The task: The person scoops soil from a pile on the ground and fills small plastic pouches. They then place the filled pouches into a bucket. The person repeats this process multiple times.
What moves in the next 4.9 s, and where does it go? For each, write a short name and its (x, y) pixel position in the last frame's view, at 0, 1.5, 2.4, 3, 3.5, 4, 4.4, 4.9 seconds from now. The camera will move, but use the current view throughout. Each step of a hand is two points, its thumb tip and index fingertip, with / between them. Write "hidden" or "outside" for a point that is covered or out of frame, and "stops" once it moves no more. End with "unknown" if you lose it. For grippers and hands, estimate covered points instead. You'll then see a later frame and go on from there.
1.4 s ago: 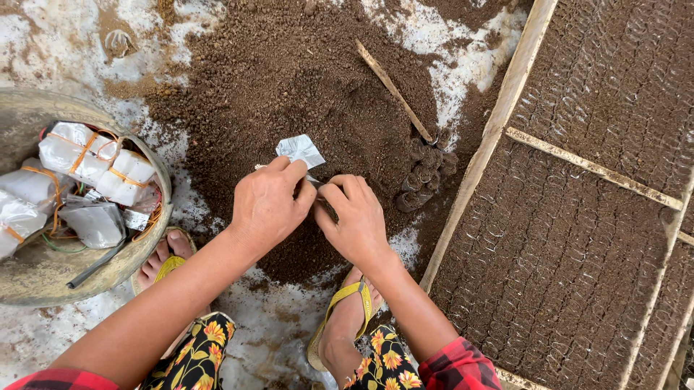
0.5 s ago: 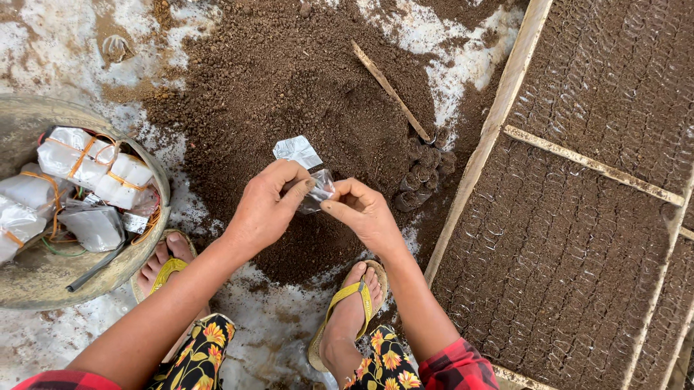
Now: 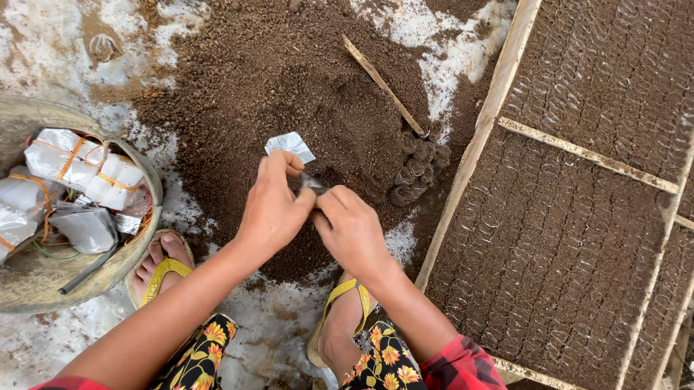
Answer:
small clear plastic pouch: (313, 186) (330, 202) (324, 187) (320, 186) (318, 191) (329, 191) (334, 188) (444, 144)
small clear plastic pouch: (290, 147) (290, 147) (290, 147) (290, 147) (290, 147) (290, 147) (290, 147) (279, 124)
left hand: (302, 190)/(297, 167) (324, 224)/(321, 208) (306, 186)/(302, 193) (305, 189)/(303, 186) (308, 193)/(302, 189) (306, 203)/(299, 195) (314, 196)/(309, 192) (266, 137)/(249, 127)
right hand: (317, 208)/(317, 209) (391, 163)/(361, 151) (351, 173)/(344, 176) (344, 177)/(348, 153) (322, 208)/(319, 186) (332, 207)/(338, 184) (330, 205)/(326, 197) (445, 144)/(447, 136)

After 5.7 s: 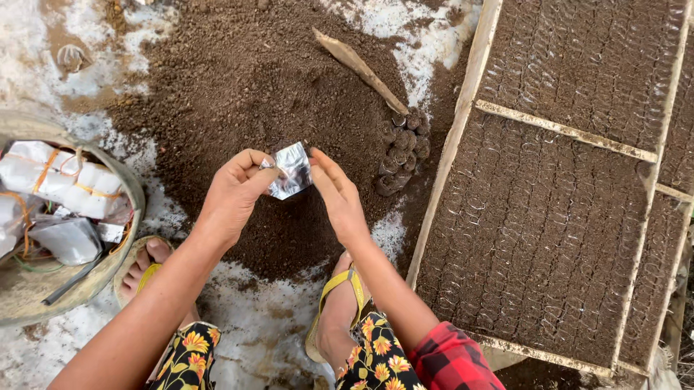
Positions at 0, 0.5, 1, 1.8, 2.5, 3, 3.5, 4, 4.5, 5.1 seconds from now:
small clear plastic pouch: (288, 171) (285, 188) (271, 201) (288, 224) (293, 210) (289, 191) (291, 196) (292, 183) (382, 198) (396, 189)
left hand: (280, 172)/(281, 166) (290, 203)/(275, 193) (267, 197)/(264, 194) (273, 211)/(288, 213) (295, 221)/(297, 204) (271, 186)/(271, 191) (282, 203)/(276, 196) (283, 196)/(275, 197) (312, 212)/(298, 199) (61, 169)/(65, 164)
right hand: (316, 170)/(315, 149) (295, 196)/(301, 194) (285, 224)/(282, 218) (324, 176)/(290, 185) (317, 205)/(310, 193) (325, 167)/(329, 152) (315, 191)/(313, 173) (309, 196)/(301, 169) (381, 211)/(377, 204) (417, 186)/(424, 168)

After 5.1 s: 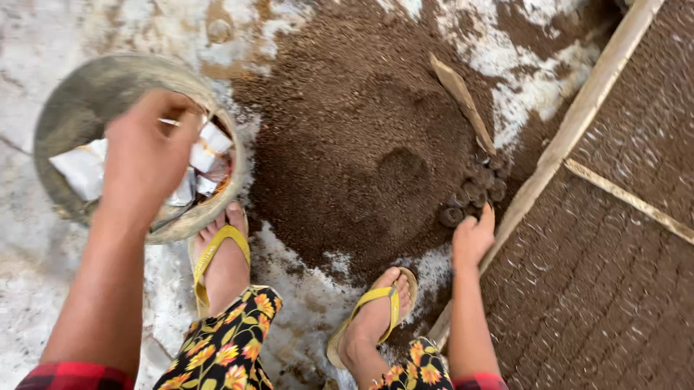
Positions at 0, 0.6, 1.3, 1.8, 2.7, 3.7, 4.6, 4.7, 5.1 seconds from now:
stack of flat plastic pouches: hidden (171, 182) (170, 184) (164, 183) (358, 185) (368, 214) (365, 211) (364, 206) (372, 202)
left hand: (194, 117)/(197, 113) (148, 180)/(148, 160) (154, 186)/(159, 167) (151, 185)/(149, 182) (349, 187)/(351, 180) (363, 204)/(368, 211) (348, 205)/(354, 207) (350, 205)/(342, 208) (356, 187)/(353, 192)
right hand: (476, 220)/(486, 204) (354, 183)/(382, 157) (361, 198)/(389, 171) (364, 204)/(391, 177) (365, 190)/(360, 190) (388, 194)/(377, 205) (384, 187)/(370, 187) (374, 209)/(386, 167) (349, 212)/(355, 169)

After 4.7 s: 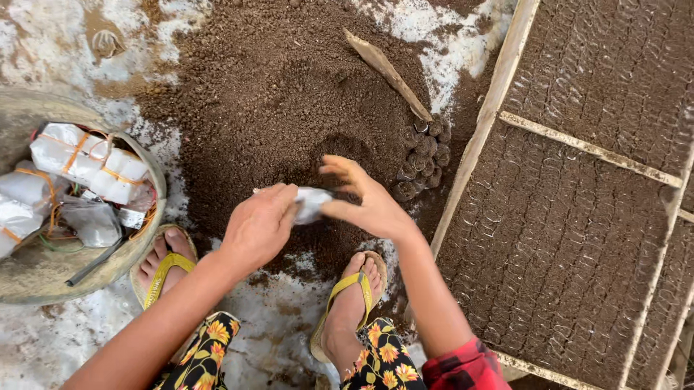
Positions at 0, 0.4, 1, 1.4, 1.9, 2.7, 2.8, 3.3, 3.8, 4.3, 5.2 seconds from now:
stack of flat plastic pouches: (309, 204) (313, 198) (308, 174) (286, 166) (287, 160) stops
small clear plastic pouch: hidden hidden hidden hidden hidden hidden hidden (308, 171) (310, 194) (318, 187) (332, 198)
left hand: (297, 204)/(290, 210) (296, 186)/(295, 192) (292, 173)/(294, 175) (267, 162)/(269, 149) (264, 164)/(267, 150) (275, 164)/(284, 148) (276, 163)/(283, 151) (304, 178)/(294, 166) (299, 182)/(293, 203) (302, 173)/(320, 182) (325, 206)/(328, 185)
right hand: (314, 206)/(325, 159) (287, 215)/(291, 168) (293, 181)/(290, 153) (306, 163)/(301, 163) (337, 115)/(333, 100) (291, 166)/(291, 157) (297, 162)/(295, 162) (315, 175)/(327, 175) (320, 206)/(311, 202) (328, 112)/(346, 98) (342, 215)/(335, 199)

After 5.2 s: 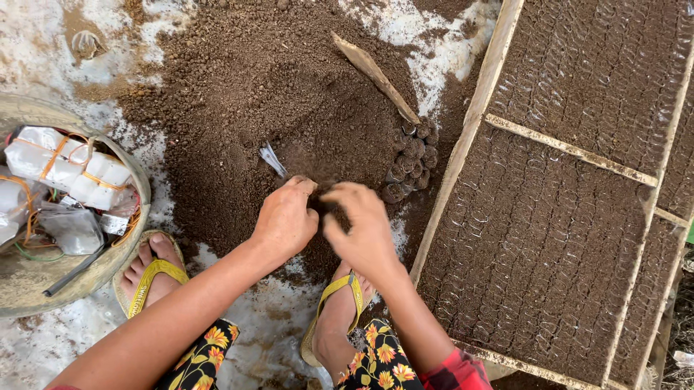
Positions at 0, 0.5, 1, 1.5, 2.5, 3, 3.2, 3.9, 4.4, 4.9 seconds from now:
small clear plastic pouch: (319, 199) (300, 190) (305, 198) (305, 210) (411, 196) stops
small clear plastic pouch: hidden hidden hidden hidden hidden hidden (274, 163) (288, 183) (297, 180) (312, 202)
left hand: (312, 208)/(315, 186) (288, 187)/(280, 192) (295, 197)/(289, 193) (290, 196)/(286, 203) (264, 165)/(270, 150) (260, 167)/(266, 155) (255, 163)/(260, 159) (274, 183)/(274, 173) (273, 177)/(295, 180) (312, 215)/(309, 195)
right hand: (329, 216)/(322, 200) (312, 197)/(316, 183) (316, 203)/(308, 191) (309, 214)/(306, 197) (275, 171)/(275, 153) (281, 166)/(279, 165) (282, 172)/(289, 173) (293, 211)/(292, 203) (283, 111)/(295, 96) (379, 143)/(350, 136)

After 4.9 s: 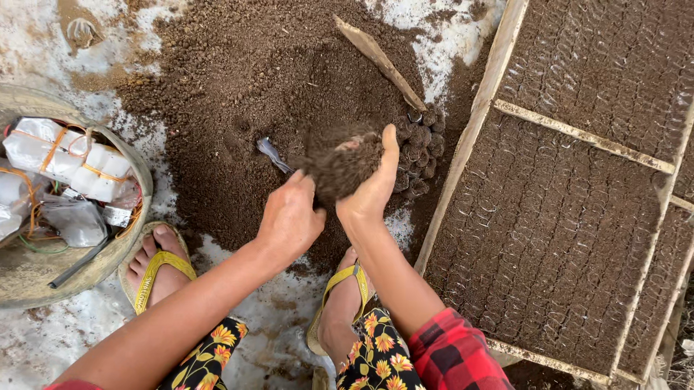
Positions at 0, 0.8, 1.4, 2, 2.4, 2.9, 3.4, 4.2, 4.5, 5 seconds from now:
small clear plastic pouch: (318, 193) (307, 179) (311, 180) (324, 191) (404, 202) stops
small clear plastic pouch: hidden hidden hidden hidden hidden hidden hidden (276, 155) (289, 162) (290, 178)
left hand: (318, 207)/(315, 186) (289, 173)/(285, 186) (294, 185)/(291, 184) (313, 199)/(307, 196) (260, 148)/(264, 135) (259, 164)/(273, 144) (252, 150)/(262, 146) (257, 156)/(262, 151) (276, 172)/(267, 158) (274, 165)/(272, 171)
right hand: (386, 131)/(356, 125) (318, 188)/(320, 177) (336, 179)/(330, 163) (327, 211)/(323, 199) (406, 209)/(405, 200) (332, 200)/(341, 161) (307, 165)/(303, 136) (277, 163)/(287, 165) (294, 171)/(308, 167) (296, 200)/(294, 189)

